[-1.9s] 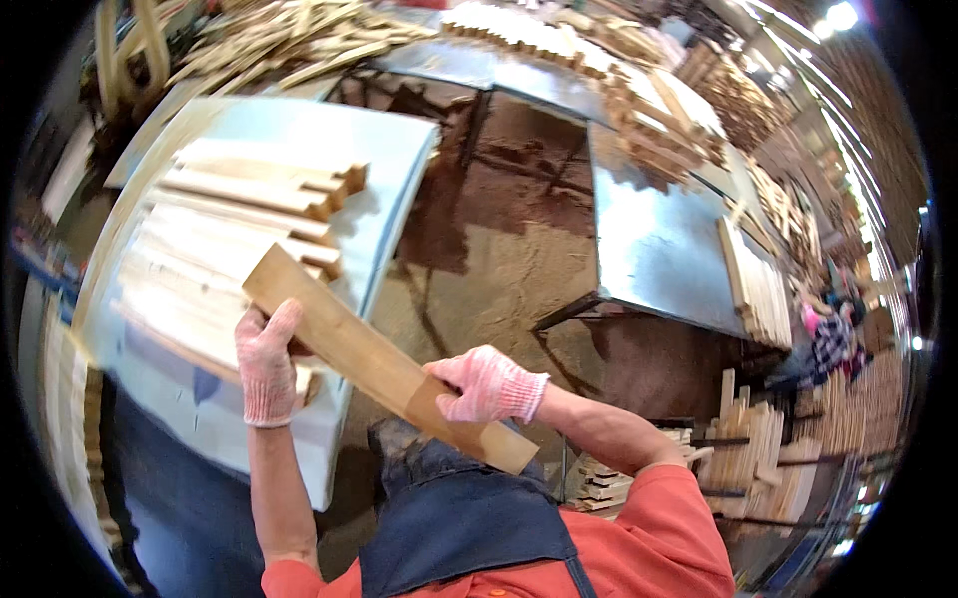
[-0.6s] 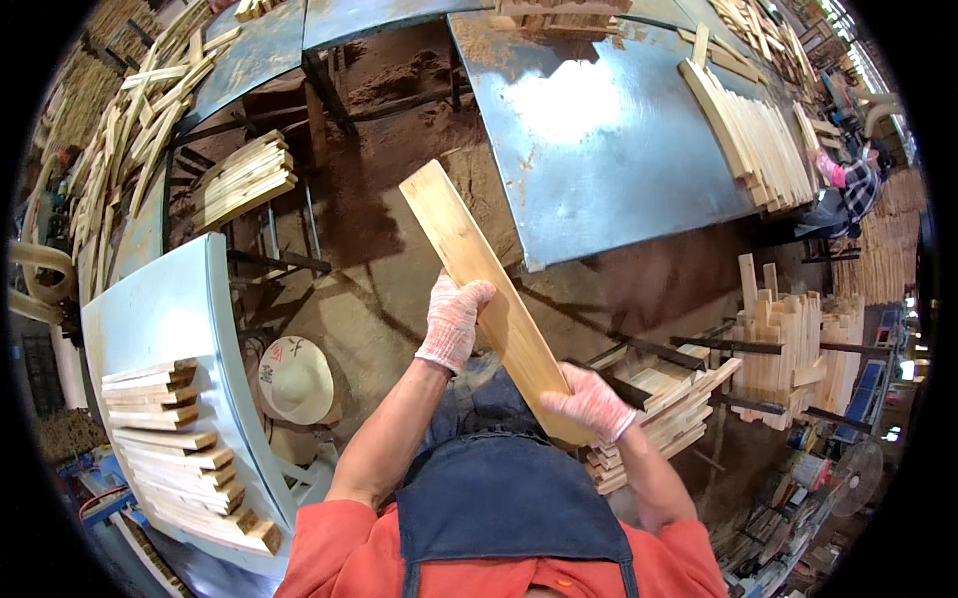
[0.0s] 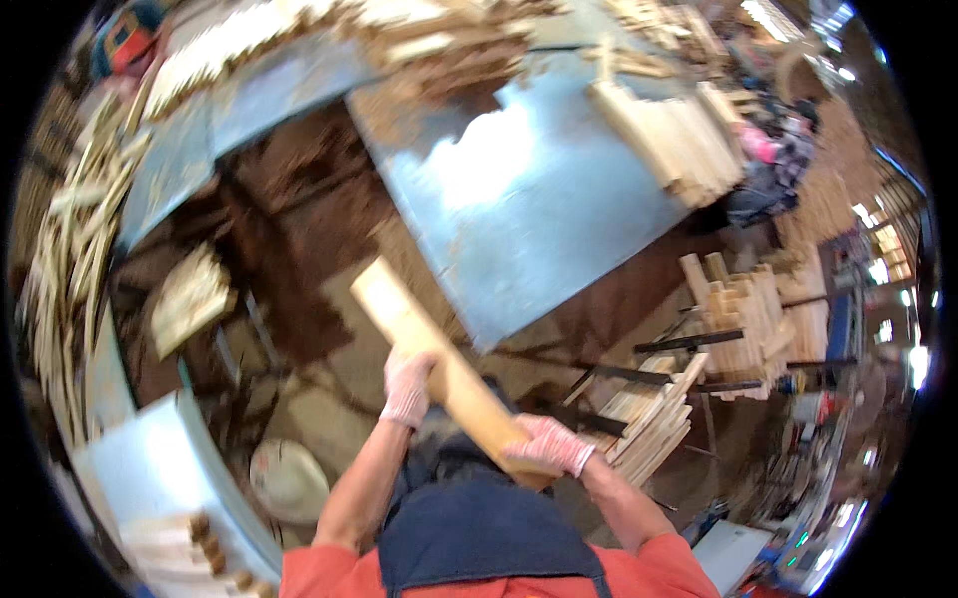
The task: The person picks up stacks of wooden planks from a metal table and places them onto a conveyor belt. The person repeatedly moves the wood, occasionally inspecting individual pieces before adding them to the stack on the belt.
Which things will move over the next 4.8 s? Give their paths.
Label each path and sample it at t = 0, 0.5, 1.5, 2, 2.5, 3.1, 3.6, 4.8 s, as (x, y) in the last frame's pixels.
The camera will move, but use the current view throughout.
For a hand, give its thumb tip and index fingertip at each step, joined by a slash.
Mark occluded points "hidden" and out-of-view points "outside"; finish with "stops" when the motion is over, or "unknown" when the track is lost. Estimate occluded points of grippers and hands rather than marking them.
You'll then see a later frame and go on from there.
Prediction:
single wooden plank: (452, 377) (511, 280) hidden hidden hidden hidden hidden hidden
stack of wooden planks: (183, 561) (183, 561) (183, 561) (183, 561) (183, 561) outside outside hidden
left hand: (432, 353)/(430, 344) (439, 323)/(438, 325) (418, 371)/(414, 380) (382, 428)/(387, 432) (441, 566)/(444, 564) outside outside outside/(414, 594)
right hand: (505, 453)/(507, 438) (529, 377)/(518, 369) (517, 301)/(505, 302) (429, 325)/(426, 321) (171, 462)/(166, 442) (172, 542)/(170, 518) outside outside

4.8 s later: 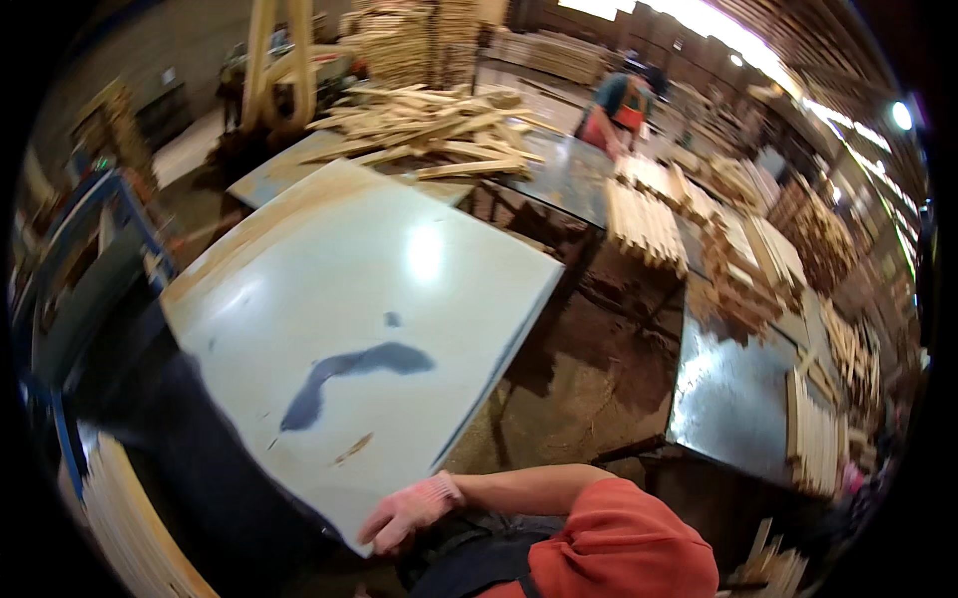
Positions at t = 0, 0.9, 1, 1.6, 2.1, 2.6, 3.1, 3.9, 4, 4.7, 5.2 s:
stack of wooden planks: (644, 224) (644, 224) (644, 224) (644, 224) (644, 224) (641, 225) (641, 242) (594, 212) (589, 228) (457, 351) (339, 372)
left hand: (377, 550)/(379, 550) (499, 411)/(489, 417) (503, 403)/(496, 407) (584, 266)/(577, 273) (584, 235)/(581, 231) (613, 215)/(600, 217) (618, 228)/(610, 233) (588, 232)/(561, 233) (586, 255)/(557, 257) (420, 376)/(381, 407) (296, 397)/(248, 408)
right hand: (386, 543)/(383, 545) (622, 458)/(621, 465) (630, 443)/(629, 450) (671, 301)/(672, 303) (679, 247)/(683, 250) (672, 244)/(669, 248) (677, 260)/(670, 267) (636, 196)/(617, 200) (628, 198)/(608, 204) (494, 264)/(488, 268) (390, 293)/(390, 297)

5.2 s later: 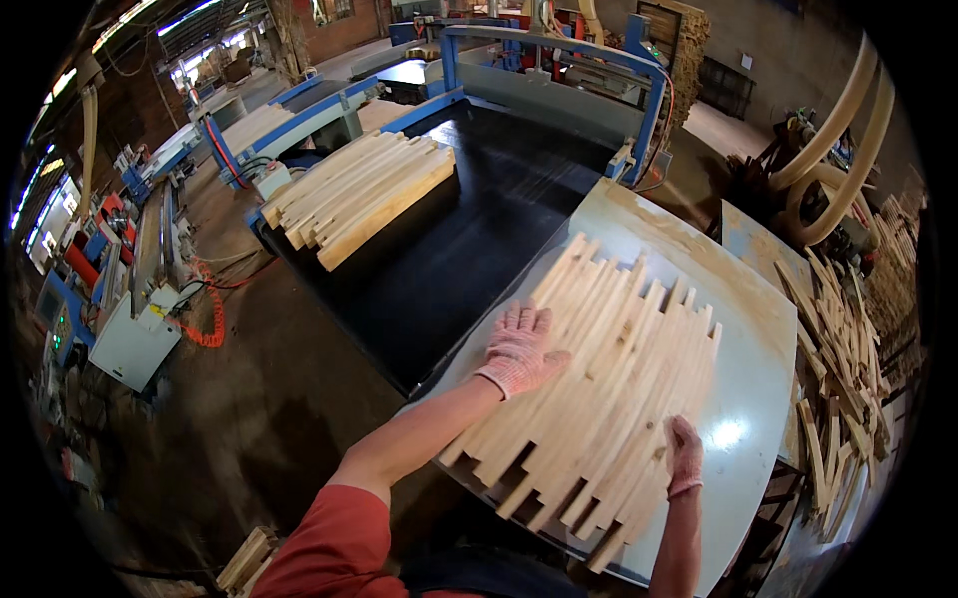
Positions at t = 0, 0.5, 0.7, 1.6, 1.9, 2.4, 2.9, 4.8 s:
stack of wooden planks: (599, 389) (469, 281) (460, 274) (461, 267) (461, 267) (456, 271) (477, 223) hidden
left hand: (566, 355)/(545, 307) (436, 248)/(422, 221) (422, 236)/(412, 211) (380, 230)/(376, 207) (325, 207)/(311, 184) (281, 192)/(269, 171) (280, 275)/(293, 278) (489, 517)/(483, 500)
right hand: (681, 425)/(678, 425) (538, 290)/(543, 289) (516, 273)/(523, 276) (534, 316)/(545, 335) (544, 325)/(578, 331) (513, 300)/(518, 314) (488, 314)/(513, 324) (382, 579)/(376, 571)

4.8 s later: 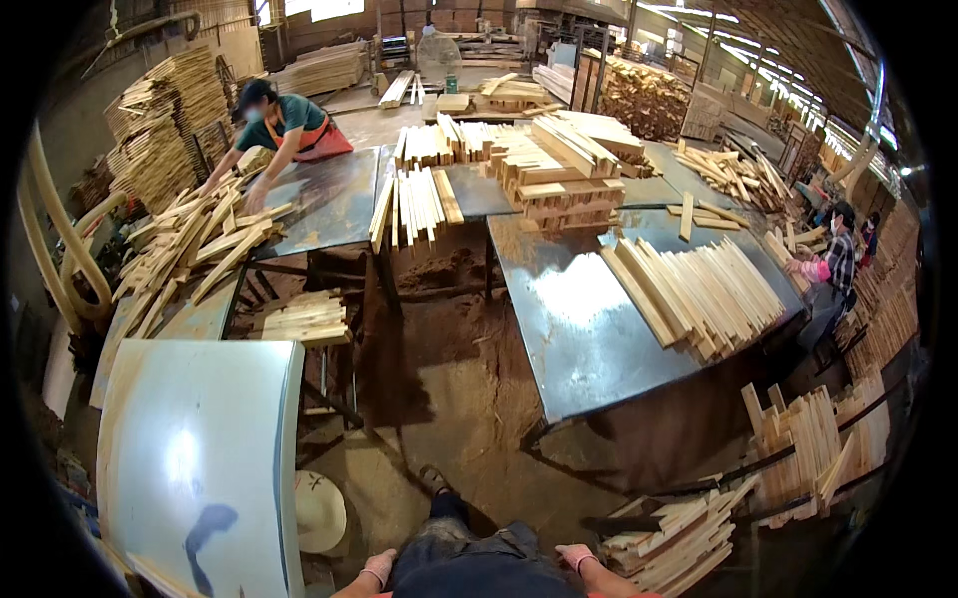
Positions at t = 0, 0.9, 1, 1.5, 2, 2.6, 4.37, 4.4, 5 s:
narrow stack of wooden planks: (415, 203) (415, 203) (415, 203) (424, 197) (421, 201) (392, 201) (199, 568) (204, 578) (210, 569)
left hand: (398, 550)/(394, 561) (387, 301)/(379, 309) (386, 281)/(368, 288) (398, 237)/(392, 241) (412, 219)/(400, 224) (398, 228)/(367, 233) outside outside outside
right hand: (558, 549)/(559, 558) (476, 310)/(480, 314) (470, 279)/(479, 281) (458, 228)/(462, 232) (440, 215)/(453, 221) (420, 215)/(423, 219) (191, 530)/(187, 500) (192, 537)/(187, 505) (252, 533)/(244, 519)

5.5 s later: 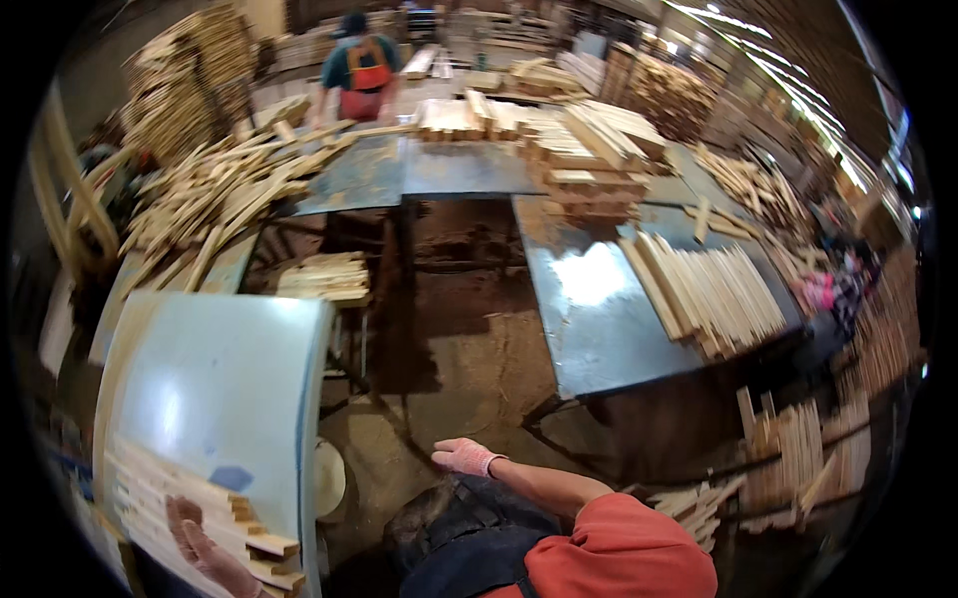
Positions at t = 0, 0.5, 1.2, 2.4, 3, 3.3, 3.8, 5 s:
wide stack of wooden planks: (681, 296) (681, 296) (681, 296) (693, 292) (670, 294) (675, 290) (663, 289) (289, 387)
left hand: (190, 518)/(178, 496) (436, 447)/(433, 458) (496, 340)/(499, 347) (655, 294)/(655, 298) (616, 286)/(605, 285) (637, 284)/(629, 289) (625, 300)/(613, 303) (268, 454)/(261, 452)
right hand: (440, 457)/(440, 449) (592, 456)/(592, 457) (627, 441)/(622, 451) (731, 347)/(737, 351) (707, 307)/(709, 307) (701, 306)/(694, 310) (693, 307)/(682, 309) (339, 290)/(339, 296)

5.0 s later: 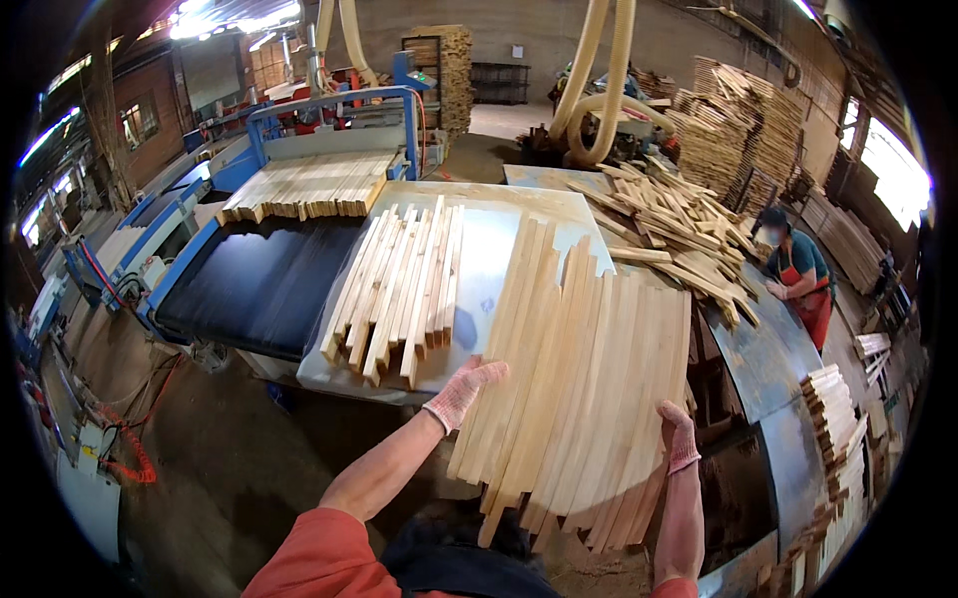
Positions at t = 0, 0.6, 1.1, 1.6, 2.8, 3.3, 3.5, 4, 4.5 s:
wide stack of wooden planks: (576, 389) (553, 270) (540, 259) (526, 252) (427, 264) (427, 264) (427, 264) (491, 279) (518, 273)
left hand: (504, 369)/(501, 359) (502, 277)/(474, 279) (372, 278)/(341, 270) (378, 271)/(349, 266) (386, 267)/(357, 262) (386, 265)/(356, 262) (384, 266)/(356, 263) (384, 273)/(353, 266) (382, 278)/(353, 266)
right hand: (666, 406)/(660, 408) (618, 303)/(613, 305) (584, 280)/(597, 296) (589, 271)/(607, 286) (597, 267)/(607, 279) unknown

